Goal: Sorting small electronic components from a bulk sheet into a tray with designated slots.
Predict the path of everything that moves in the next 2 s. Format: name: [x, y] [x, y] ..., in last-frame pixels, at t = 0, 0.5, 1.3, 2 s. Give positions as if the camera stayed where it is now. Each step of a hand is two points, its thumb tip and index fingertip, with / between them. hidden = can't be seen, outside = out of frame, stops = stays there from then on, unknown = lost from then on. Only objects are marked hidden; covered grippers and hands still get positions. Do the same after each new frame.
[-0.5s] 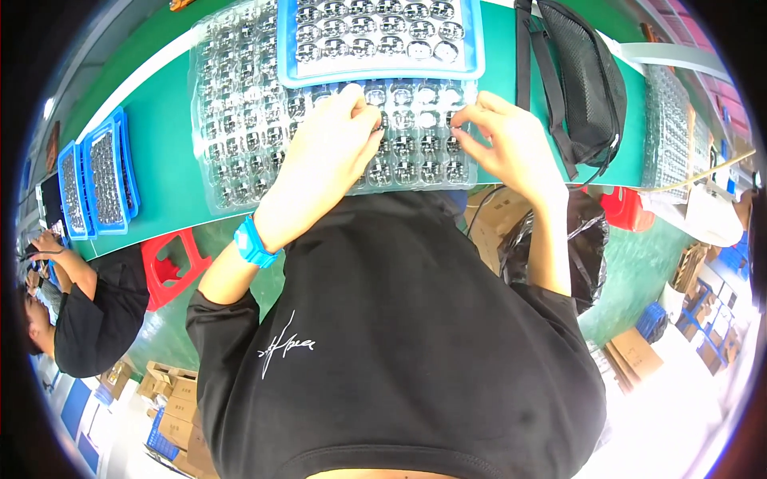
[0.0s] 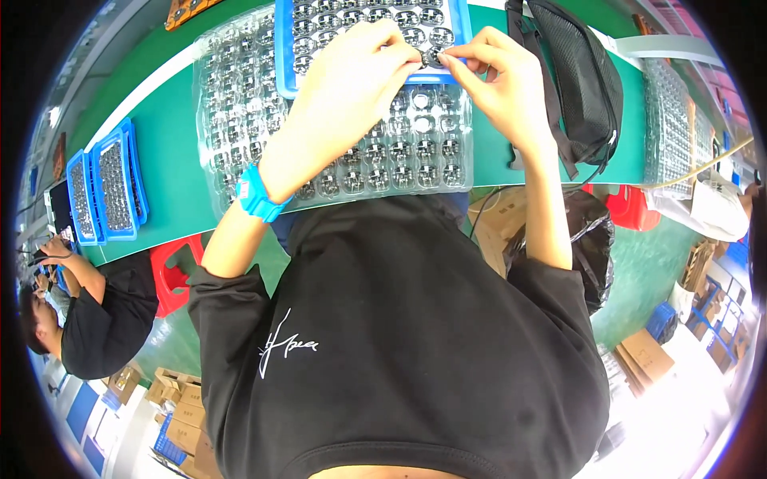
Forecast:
blue tray of components: [372, 36] [372, 36] [372, 36] outside
small round metal component: [397, 91] [415, 57] [431, 47] [445, 38]
small round metal component: [435, 56] [436, 57] [456, 46] [471, 39]
left hand: [413, 69]/[409, 60] [408, 63]/[409, 54] [414, 69]/[413, 42] outside
right hand: [445, 61]/[449, 51] [438, 59]/[444, 51] [444, 64]/[447, 51] outside

